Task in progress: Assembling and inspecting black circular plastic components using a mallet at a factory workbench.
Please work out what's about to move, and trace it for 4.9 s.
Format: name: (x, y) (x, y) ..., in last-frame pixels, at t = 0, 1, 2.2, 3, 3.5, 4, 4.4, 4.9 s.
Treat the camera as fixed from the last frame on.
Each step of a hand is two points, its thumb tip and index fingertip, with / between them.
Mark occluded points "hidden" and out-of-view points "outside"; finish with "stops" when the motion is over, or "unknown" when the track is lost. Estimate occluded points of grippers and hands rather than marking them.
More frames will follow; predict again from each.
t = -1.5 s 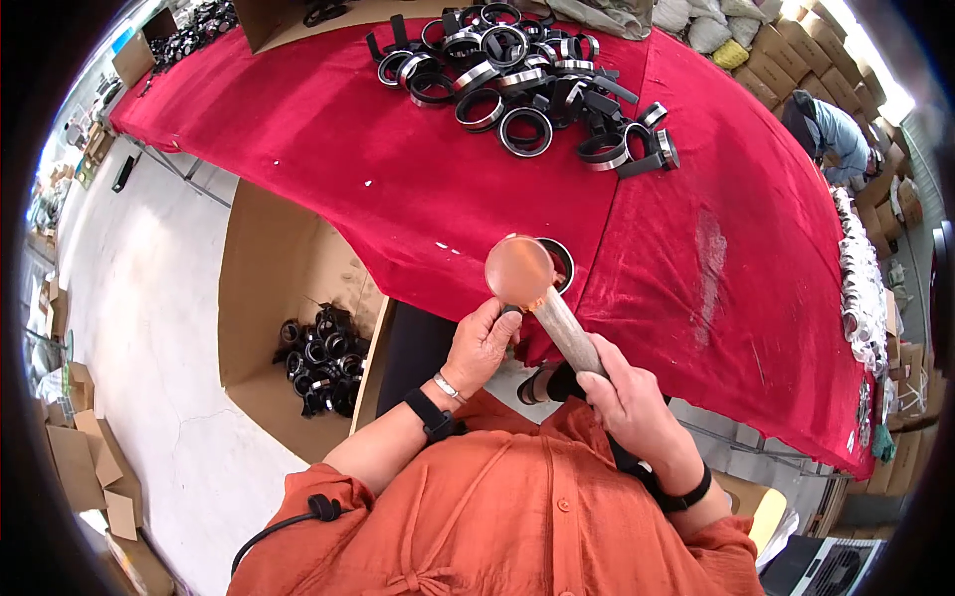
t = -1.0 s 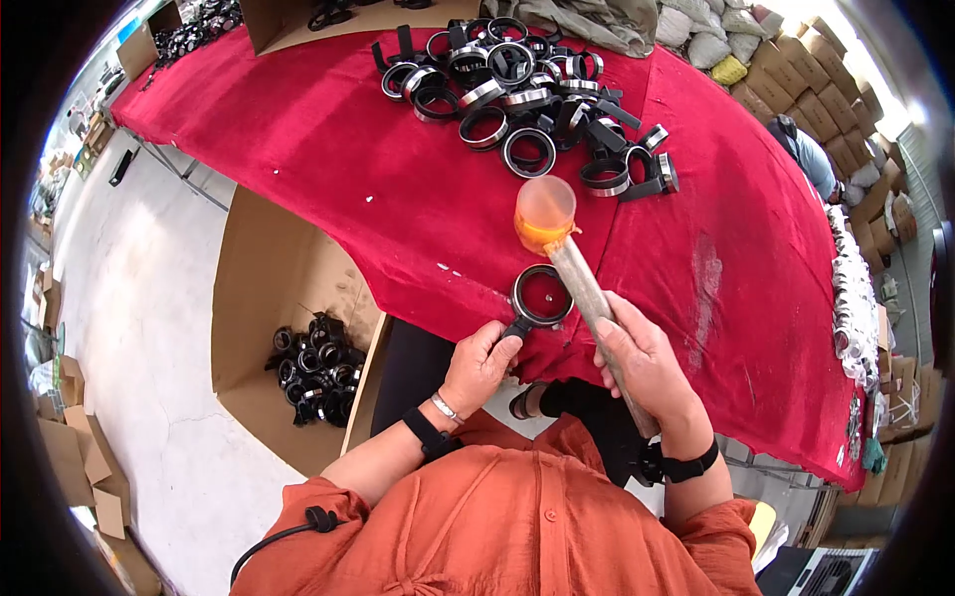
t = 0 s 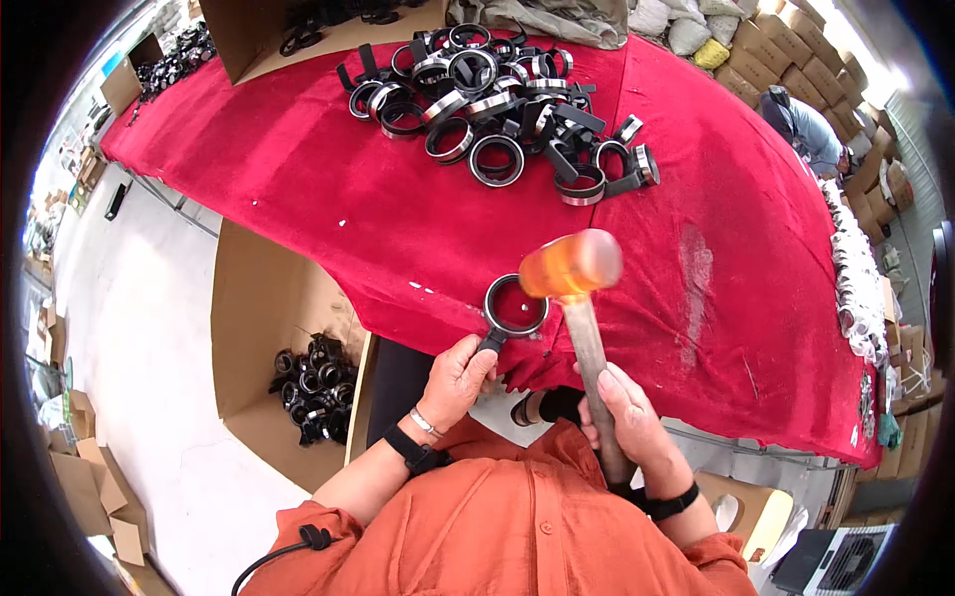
orange mallet with wooden handle: (577, 305) (491, 362) (572, 284) (565, 357) (544, 251) (579, 288) (609, 319) (604, 322)
black plastic ring with silver band: (515, 307) (510, 300) (515, 306) (502, 297) (508, 304) (508, 306) (490, 363) (399, 387)
left hand: (494, 351)/(486, 368) (480, 351)/(482, 338) (495, 352)/(486, 370) (489, 344)/(481, 362) (490, 349)/(482, 366) (489, 351)/(485, 365) (451, 380)/(447, 362) (397, 399)/(391, 378)
right hand: (602, 374)/(581, 380) (554, 428)/(560, 379) (595, 349)/(586, 369) (593, 423)/(591, 424) (571, 336)/(572, 357) (604, 341)/(599, 366) (626, 379)/(612, 389) (617, 380)/(610, 396)

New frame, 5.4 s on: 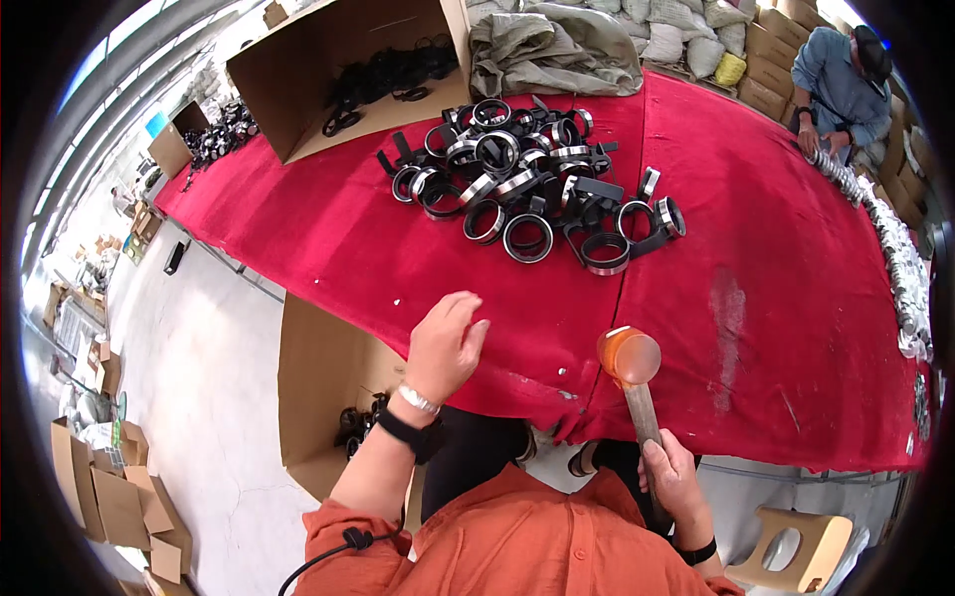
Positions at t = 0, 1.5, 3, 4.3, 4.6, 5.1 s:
orange mallet with wooden handle: (637, 387) (623, 392) (576, 316) (630, 366) (618, 404) (567, 397)
black plastic ring with silver band: (527, 238) (538, 368) (542, 373) (540, 368) stops
left hand: (482, 325)/(477, 303) (524, 394)/(532, 404) (525, 412)/(524, 428) (517, 406)/(520, 423) (515, 402)/(520, 418) (520, 405)/(525, 417)
right hand: (649, 442)/(645, 455) (637, 462)/(627, 452) (598, 408)/(600, 373) (654, 422)/(634, 439) (630, 467)/(620, 469) (603, 462)/(615, 436)

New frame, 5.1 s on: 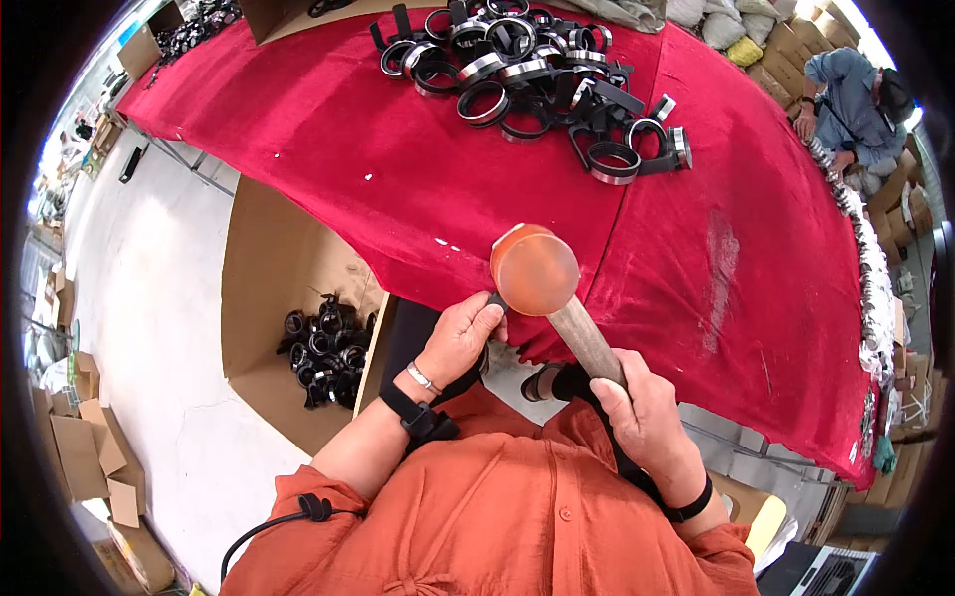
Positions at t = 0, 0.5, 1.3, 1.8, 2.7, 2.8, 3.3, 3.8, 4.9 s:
orange mallet with wooden handle: (560, 305) (610, 195) (590, 229) (597, 239) (610, 303) (616, 304) (607, 288) (580, 250) (576, 258)
black plastic ring with silver band: (527, 268) (531, 270) (530, 270) (529, 269) (503, 332) (486, 338) (514, 278) (537, 274) (550, 286)
left hand: (498, 311)/(500, 327) (502, 313)/(492, 331) (499, 317)/(497, 334) (501, 313)/(503, 328) (473, 355)/(469, 336) (458, 362)/(456, 341) (499, 336)/(505, 334) (519, 325)/(520, 334) (525, 330)/(522, 342)
right hand: (594, 386)/(607, 358) (628, 298)/(622, 314) (609, 312)/(624, 329) (620, 297)/(622, 323) (626, 363)/(621, 385) (628, 366)/(620, 382) (626, 361)/(616, 375) (608, 319)/(615, 344) (597, 343)/(602, 360)

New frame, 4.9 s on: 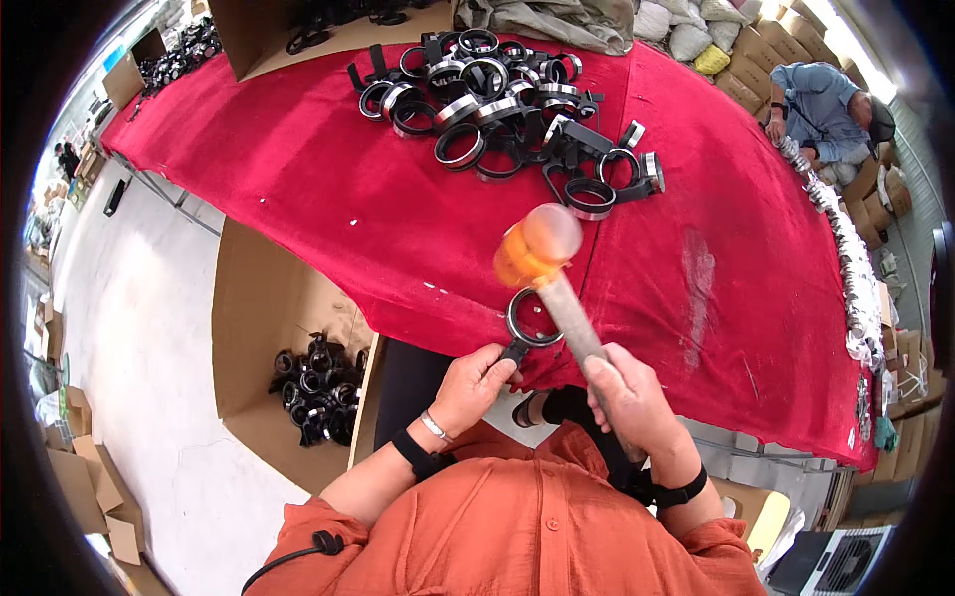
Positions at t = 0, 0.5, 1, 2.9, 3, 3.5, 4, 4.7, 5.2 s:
orange mallet with wooden handle: (557, 291) (619, 299) (604, 321) (636, 341) (631, 367) (520, 335) (568, 273) (576, 284) (625, 299)
black plastic ring with silver band: (534, 317) (419, 315) hidden hidden hidden hidden hidden hidden hidden
black plastic ring with silver band: (589, 198) (589, 198) (589, 198) (515, 303) (516, 302) (532, 297) (525, 306) (522, 306) (509, 303)
left hand: (512, 362)/(511, 373) (406, 367)/(405, 368) (565, 232)/(573, 205) (484, 342)/(483, 352) (490, 341)/(483, 352) (501, 340)/(488, 355) (502, 351)/(485, 362) (499, 348)/(485, 362) (489, 344)/(478, 358)
right hand: (582, 370)/(588, 385) (636, 366)/(630, 381) (626, 386)/(629, 379) (646, 428)/(642, 386) (624, 444)/(626, 400) (568, 402)/(576, 356) (604, 333)/(597, 319) (605, 347)/(600, 332) (640, 374)/(622, 381)

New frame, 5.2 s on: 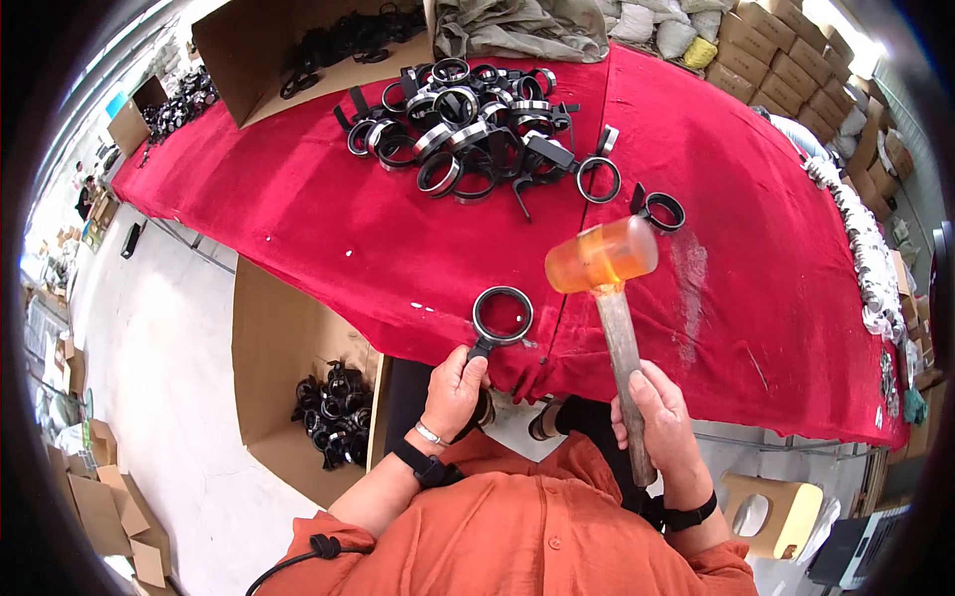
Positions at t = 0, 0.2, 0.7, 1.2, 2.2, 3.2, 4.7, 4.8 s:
orange mallet with wooden handle: (612, 301) (592, 341) (551, 367) (486, 278) (556, 277) (520, 282) (606, 321) (605, 322)
black plastic ring with silver band: (501, 316) (505, 312) (498, 306) (498, 311) (501, 314) (510, 316) (455, 394) (442, 392)
left hand: (484, 357)/(476, 371) (489, 356)/(482, 370) (490, 350)/(484, 366) (493, 355)/(482, 370) (495, 361)/(485, 375) (501, 362)/(487, 377) (453, 416)/(452, 393) (448, 418)/(444, 393)
right hand: (632, 374)/(616, 384) (614, 410)/(605, 393) (587, 431)/(592, 402) (551, 355)/(554, 310) (596, 328)/(597, 329) (562, 342)/(567, 333) (623, 386)/(615, 392) (623, 385)/(615, 393)

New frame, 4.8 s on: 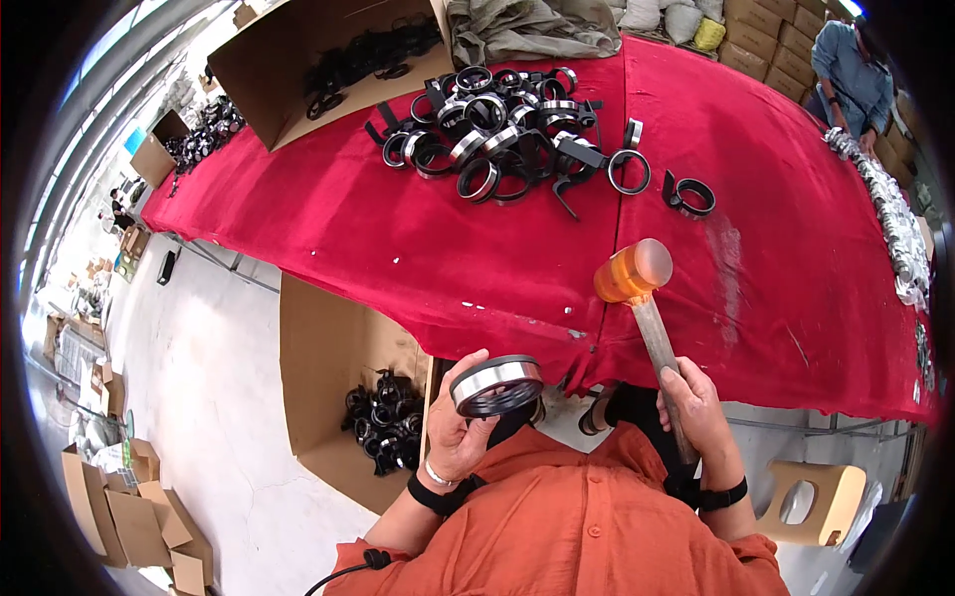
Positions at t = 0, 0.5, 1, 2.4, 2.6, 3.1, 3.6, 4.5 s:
orange mallet with wooden handle: (646, 310) (636, 300) (633, 293) (679, 313) (654, 309) (616, 354) (522, 302) (614, 215)
black plastic ring with silver band: (497, 386) (524, 312) (461, 306) hidden hidden hidden hidden hidden
black plastic ring with silver band: (691, 197) (691, 197) (691, 197) (546, 294) (550, 295) (541, 302) (546, 302) (539, 306)
left hand: (503, 411)/(499, 387) (512, 354)/(524, 360) (452, 353)/(464, 359) (527, 343)/(530, 356) (533, 342)/(527, 358) (532, 347)/(537, 365) (535, 352)/(533, 365) (532, 356)/(530, 371)
right hand: (667, 370)/(660, 379) (663, 371)/(650, 371) (663, 359)/(648, 367) (694, 387)/(684, 364) (681, 394)/(672, 365) (654, 414)/(656, 377) (589, 363)/(586, 318) (655, 299)/(650, 276)

